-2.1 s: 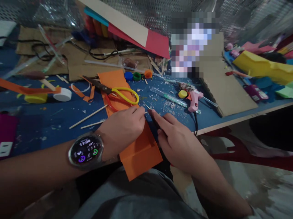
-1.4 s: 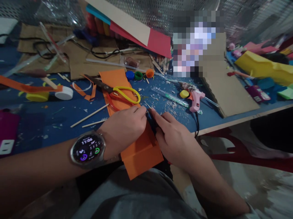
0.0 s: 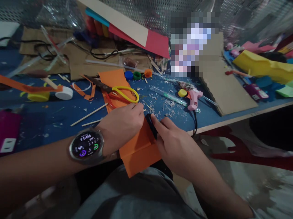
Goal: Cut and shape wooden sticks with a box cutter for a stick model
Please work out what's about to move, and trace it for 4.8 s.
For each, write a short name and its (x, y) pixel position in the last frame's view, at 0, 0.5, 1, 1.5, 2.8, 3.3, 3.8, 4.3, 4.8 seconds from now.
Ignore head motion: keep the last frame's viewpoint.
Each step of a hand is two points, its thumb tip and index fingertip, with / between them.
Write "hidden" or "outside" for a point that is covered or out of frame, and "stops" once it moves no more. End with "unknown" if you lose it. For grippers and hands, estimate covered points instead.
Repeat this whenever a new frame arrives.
black box cutter: (151, 125) (149, 120) (154, 116) (159, 95) (168, 105) stops
long wooden stick: (97, 122) (97, 122) (143, 110) (137, 103) (107, 111) (103, 118) (99, 118) (103, 116) (113, 123)
left hand: (137, 116)/(138, 118) (136, 117)/(139, 116) (137, 117)/(138, 118) (132, 103)/(131, 104) (94, 106)/(98, 100) (104, 121)/(104, 118) (101, 126)/(97, 124) (109, 117)/(107, 118) (112, 129)/(107, 133)
right hand: (160, 135)/(151, 115) (157, 128)/(149, 109) (161, 122)/(151, 105) (165, 98)/(159, 87) (121, 118)/(117, 123) (112, 116)/(99, 107) (97, 117)/(102, 116) (104, 114)/(109, 111) (108, 85)/(117, 87)

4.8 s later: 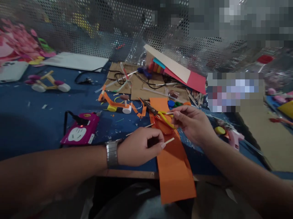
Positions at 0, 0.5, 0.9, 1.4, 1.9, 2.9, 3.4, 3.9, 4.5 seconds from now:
long wooden stick: (167, 142) (169, 158) (169, 160) (170, 160) (169, 160) (158, 124) (165, 142) (177, 171) (155, 118)
short wooden stick piece: (170, 113) (135, 100) (130, 101) (130, 102) (123, 89) (173, 118) (171, 122) stops
left hand: (165, 147)/(160, 149) (164, 162)/(160, 164) (165, 164)/(161, 165) (166, 164)/(161, 164) (165, 165)/(161, 165) (158, 125)/(158, 122) unknown
right hand: (173, 113)/(174, 113) (131, 105)/(137, 77) (123, 107)/(131, 79) (122, 108)/(128, 85) (108, 92)/(123, 91) (166, 119)/(164, 109) (165, 123)/(163, 109) (164, 125)/(164, 108) (167, 124)/(169, 115)

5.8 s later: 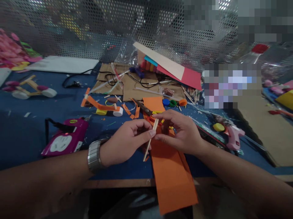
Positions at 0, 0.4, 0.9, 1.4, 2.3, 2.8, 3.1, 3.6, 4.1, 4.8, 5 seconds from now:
long wooden stick: (150, 141) (151, 141) (152, 141) (153, 141) (152, 142) (152, 143) (152, 144) (151, 145) (151, 145) (146, 179) (145, 179)
short wooden stick piece: (157, 124) (156, 124) (156, 124) (156, 125) (155, 126) (154, 126) (154, 127) (153, 128) (153, 128) (164, 161) (164, 159)
left hand: (161, 132)/(152, 137) (164, 132)/(153, 136) (162, 132)/(154, 137) (161, 133)/(156, 140) (161, 132)/(154, 141) (160, 133)/(153, 141) (163, 133)/(153, 140) (164, 135)/(152, 140) (162, 134)/(151, 140) (164, 172)/(152, 171) (164, 170)/(152, 169)
right hand: (153, 137)/(152, 119) (153, 136)/(150, 118) (153, 136)/(150, 117) (153, 138)/(150, 118) (153, 138)/(149, 118) (152, 140)/(148, 119) (153, 141)/(148, 119) (152, 143)/(146, 121) (151, 142)/(146, 122) (120, 121)/(122, 107) (115, 116)/(116, 110)

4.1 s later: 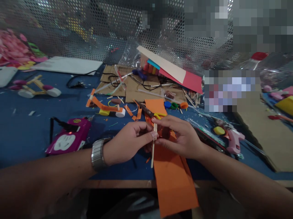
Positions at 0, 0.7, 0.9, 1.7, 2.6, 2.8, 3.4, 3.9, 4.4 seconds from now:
long wooden stick: (153, 146) (149, 180) (147, 179) (154, 165) (155, 128) (153, 119) (153, 117) (151, 118) (167, 108)
short wooden stick piece: (156, 129) (166, 162) (166, 160) (163, 146) (141, 123) (139, 115) (140, 112) (138, 112) (141, 113)
orange scooter model with bottle-cap wheels: (106, 108) (106, 108) (105, 109) (139, 110) (152, 109) (155, 106) (152, 108) (151, 108) (154, 108)
left hand: (164, 136)/(153, 141) (166, 173)/(154, 172) (166, 171)/(154, 170) (168, 155)/(154, 158) (149, 126)/(150, 126) (147, 117)/(148, 118) (147, 116)/(149, 114) (149, 115)/(145, 115) (150, 117)/(146, 117)
right hand: (154, 143)/(149, 123) (122, 122)/(125, 108) (118, 117)/(119, 111) (152, 105)/(153, 113) (163, 108)/(162, 109) (166, 108)/(165, 108) (170, 108)/(172, 111) (158, 126)/(165, 123) (181, 107)/(185, 104)

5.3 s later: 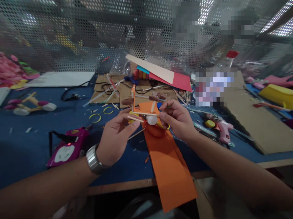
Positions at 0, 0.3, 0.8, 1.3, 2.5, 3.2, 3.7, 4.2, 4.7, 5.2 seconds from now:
long wooden stick: (146, 114) (147, 114) (146, 114) (155, 117) (159, 115) (159, 114) (164, 117) (165, 122) stops
short wooden stick piece: (135, 119) (135, 119) (134, 119) (134, 118) (134, 118) (138, 121) (142, 126) (146, 131) (147, 131) (148, 134)
orange scooter model with bottle-cap wheels: (142, 113) (142, 113) (141, 113) (140, 113) (141, 114) (143, 116) (144, 123) (150, 122) stops
left hand: (141, 121)/(141, 120) (142, 121)/(141, 120) (141, 120)/(141, 120) (141, 119)/(140, 120) (142, 120)/(138, 121) (145, 123)/(143, 123) (148, 127)/(147, 128) (150, 134)/(151, 134) (150, 133)/(152, 134) (149, 135)/(153, 135)
right hand: (159, 113)/(161, 110) (158, 113)/(160, 111) (157, 114)/(159, 110) (165, 119)/(165, 114) (172, 116)/(173, 114) (170, 112)/(172, 111) (176, 115)/(179, 106) (177, 117)/(178, 109) (174, 119)/(174, 115) (174, 121)/(174, 120)

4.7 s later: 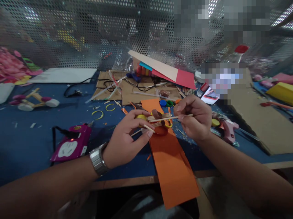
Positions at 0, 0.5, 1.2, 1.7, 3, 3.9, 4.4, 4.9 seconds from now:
long wooden stick: (168, 119) (169, 120) (170, 120) (170, 119) (173, 101) (162, 106) (153, 111) (149, 114)
short wooden stick piece: (149, 128) (150, 131) (150, 130) (150, 130) hidden (126, 108) (129, 109) (126, 114)
orange scooter model with bottle-cap wheels: (152, 118) (153, 118) (153, 118) (153, 118) hidden (142, 113) stops
right hand: (178, 116)/(178, 112) (178, 118)/(178, 118) (180, 120)/(177, 118) (180, 120)/(177, 117) (185, 104)/(189, 100) (156, 115)/(153, 116) (152, 119)/(150, 122) (152, 119)/(149, 122)

